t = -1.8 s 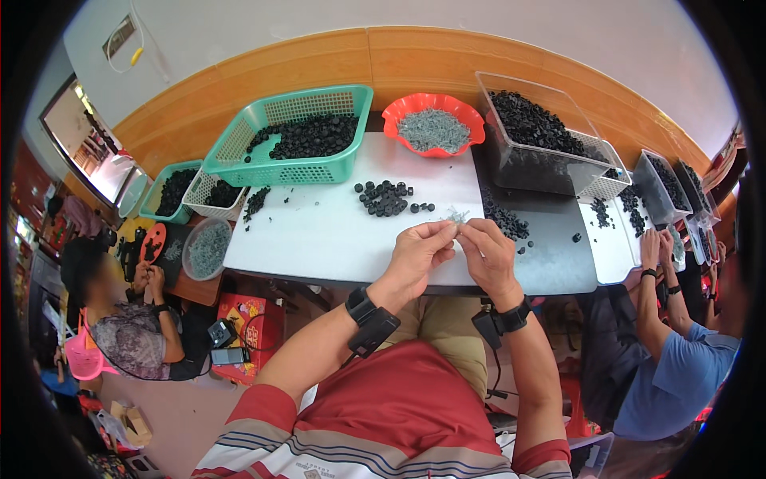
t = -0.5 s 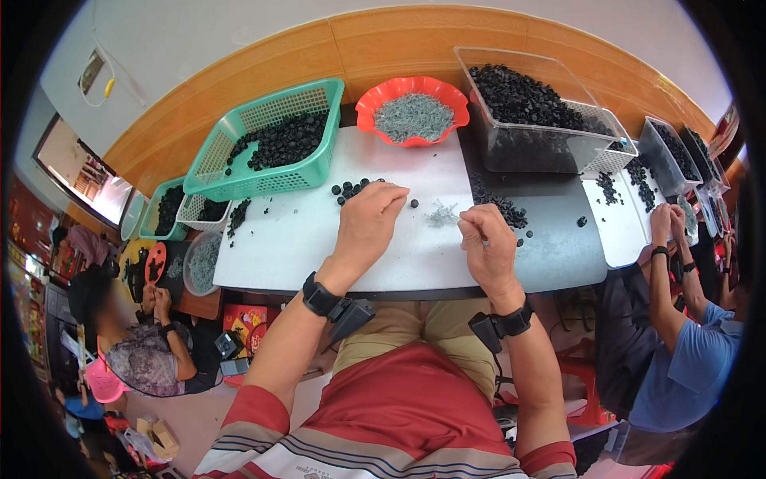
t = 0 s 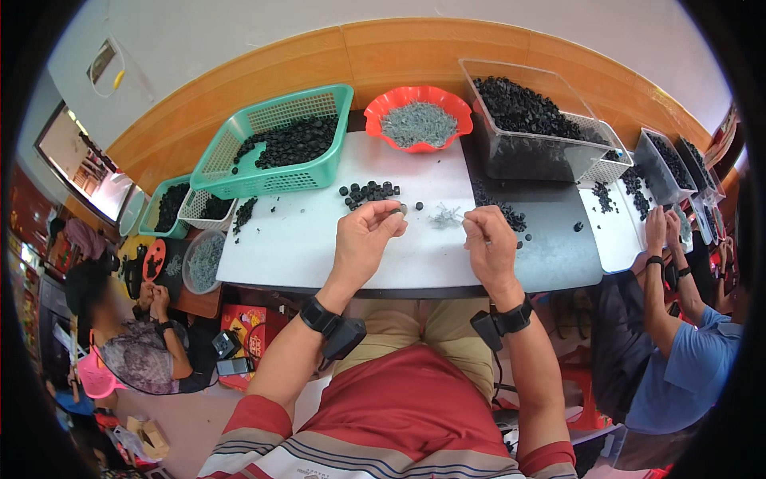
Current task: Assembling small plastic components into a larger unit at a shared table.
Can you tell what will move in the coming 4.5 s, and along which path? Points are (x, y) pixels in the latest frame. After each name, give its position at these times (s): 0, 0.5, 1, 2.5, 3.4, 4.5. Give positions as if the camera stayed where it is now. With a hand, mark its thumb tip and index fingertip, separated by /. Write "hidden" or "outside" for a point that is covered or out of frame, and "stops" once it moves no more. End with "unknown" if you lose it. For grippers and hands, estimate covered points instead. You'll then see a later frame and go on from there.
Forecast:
black plastic cap: (402, 208) (395, 226) (408, 243) (419, 263) (418, 258) (447, 261)
small grey plastic pin: hidden (429, 236) (416, 244) hidden hidden (438, 256)
left hand: (399, 217)/(398, 207) (383, 223)/(394, 219) (393, 239)/(406, 232) (404, 263)/(411, 254) (402, 255)/(412, 248) (401, 223)/(403, 206)
right hand: (465, 222)/(469, 219) (433, 244)/(437, 237) (420, 248)/(421, 243) (416, 275)/(413, 247) (417, 267)/(421, 254) (440, 269)/(449, 254)

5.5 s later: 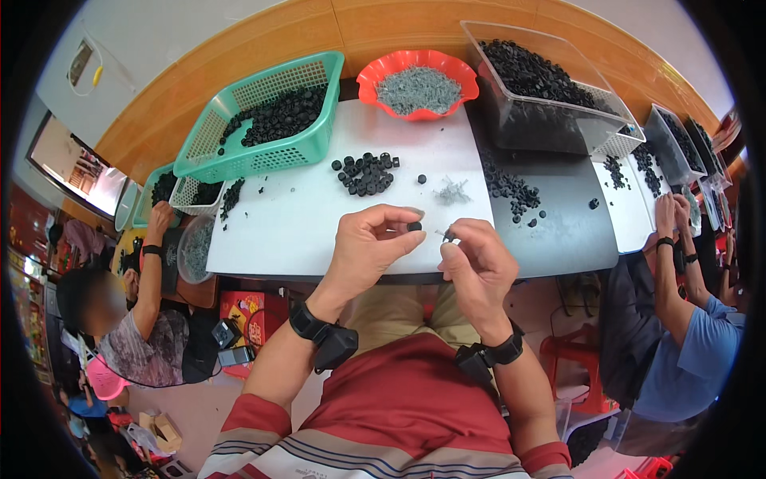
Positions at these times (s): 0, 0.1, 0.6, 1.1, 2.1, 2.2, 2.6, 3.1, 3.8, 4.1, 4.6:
black plastic cap: (449, 237) (447, 236) (448, 241) (436, 246) (434, 255) (435, 257) (440, 257) (442, 257) (452, 257) (454, 256) (461, 263)
black plastic cap: (414, 226) (415, 228) (412, 234) (413, 240) (428, 255) (430, 255) (435, 256) (438, 255) (447, 256) (451, 255) (458, 263)
left hand: (418, 237)/(416, 218) (417, 241)/(416, 222) (401, 233)/(412, 223) (397, 241)/(405, 228) (413, 255)/(419, 244) (414, 256)/(421, 247) (419, 257)/(430, 248) (422, 256)/(434, 250) (431, 258)/(442, 249) (433, 256)/(445, 249) unknown
right hand: (442, 248)/(449, 229) (440, 249)/(447, 231) (440, 254)/(447, 237) (430, 259)/(438, 239) (431, 265)/(437, 246) (432, 266)/(438, 247) (437, 268)/(445, 249) (442, 267)/(450, 250) (448, 268)/(458, 252) (452, 268)/(462, 252) (460, 272)/(469, 260)

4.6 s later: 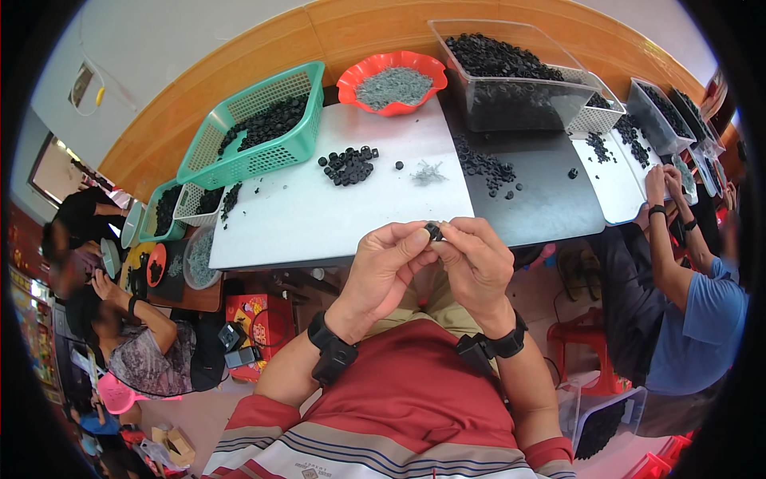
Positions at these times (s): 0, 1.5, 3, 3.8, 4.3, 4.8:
black plastic cap: (436, 232) (436, 236) hidden hidden hidden (317, 217)
black plastic cap: (430, 229) (432, 232) hidden hidden hidden (315, 219)
right hand: (436, 242)/(441, 227) (440, 247)/(443, 232) (434, 284)/(435, 266) (401, 274)/(401, 259) (375, 271)/(368, 256) (360, 273)/(350, 249)

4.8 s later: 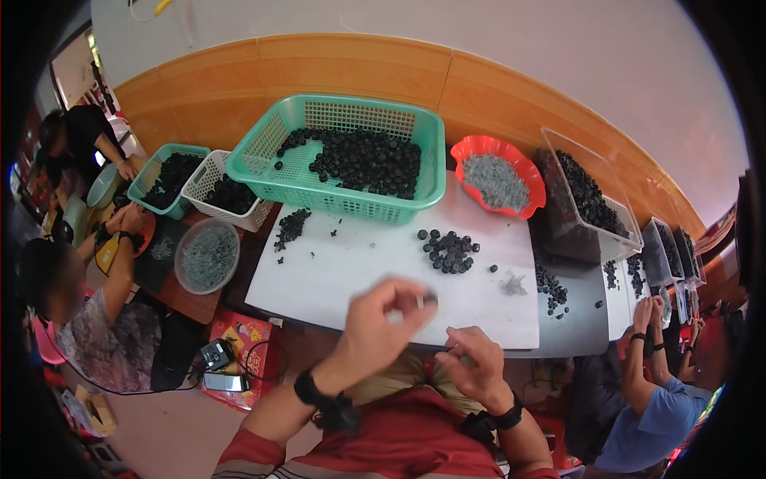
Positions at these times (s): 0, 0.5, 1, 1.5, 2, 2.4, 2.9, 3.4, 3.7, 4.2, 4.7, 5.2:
black plastic cap: (493, 268) (493, 268) hidden hidden hidden (489, 301) (483, 291) (485, 293) (485, 292) (485, 293) (490, 297) (476, 279)
small grey plastic pin: hidden hidden hidden hidden hidden hidden (511, 299) (501, 297) (499, 296) (501, 299) (494, 297) (482, 277)
left hand: (430, 303)/(425, 289) (450, 259)/(449, 245) (482, 269)/(492, 260) (490, 283)/(495, 277) (487, 304)/(494, 297) (487, 304)/(493, 296) (480, 299)/(484, 286) (481, 301)/(484, 289) (482, 300)/(483, 288) (481, 301)/(483, 288) (483, 305)/(486, 292) (472, 289)/(473, 276)
right hand: (440, 355)/(447, 335) (461, 358)/(466, 348) (488, 371)/(494, 363) (530, 348)/(538, 340) (524, 276)/(518, 263) (523, 272)/(518, 265) (520, 297)/(525, 291) (506, 296)/(515, 295) (505, 294)/(513, 294) (506, 299)/(514, 300) (501, 296)/(508, 296) (485, 328)/(479, 313)

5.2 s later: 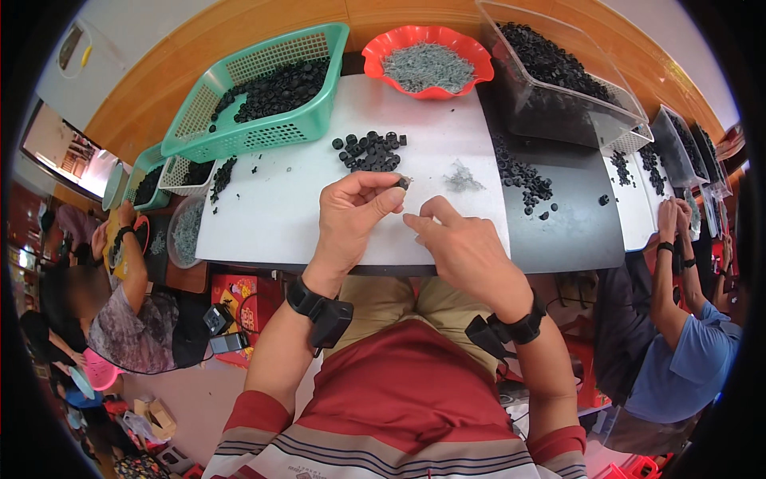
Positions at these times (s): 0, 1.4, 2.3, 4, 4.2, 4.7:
black plastic cap: (402, 183) (407, 187) (446, 210) (462, 207) (465, 207) (490, 194)
left hand: (397, 197)/(397, 180) (401, 196)/(402, 183) (432, 207)/(438, 200) (447, 199)/(451, 197) (449, 199)/(454, 198) (420, 171)/(414, 152)
right hand: (433, 243)/(420, 225) (456, 212)/(455, 193) (442, 220)/(446, 194) (462, 214)/(472, 198) (464, 214)/(475, 200) (478, 205)/(494, 191)

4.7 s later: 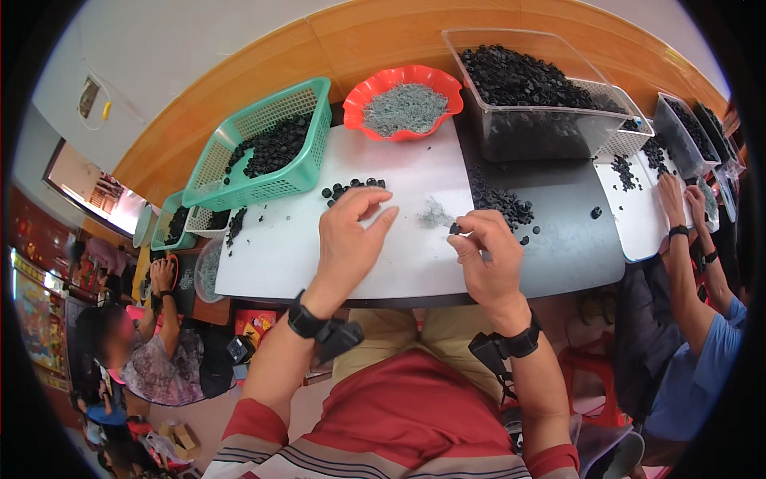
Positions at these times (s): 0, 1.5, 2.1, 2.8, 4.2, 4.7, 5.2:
black plastic cap: (456, 228) (466, 225) (466, 226) (450, 236) (419, 251) (425, 253) (428, 256)
black plastic cap: hidden (389, 222) (386, 226) (395, 234) (412, 247) (418, 250) (422, 254)
left hand: (392, 212)/(386, 196) (388, 236)/(387, 215) (376, 232)/(383, 218) (380, 238)/(388, 224) (402, 256)/(408, 238) (407, 258)/(413, 244) (412, 262)/(417, 250)
right hand: (446, 239)/(459, 224) (460, 232)/(469, 222) (460, 233)/(469, 223) (443, 244)/(453, 228) (416, 260)/(424, 245) (423, 264)/(429, 243) (426, 266)/(433, 250)

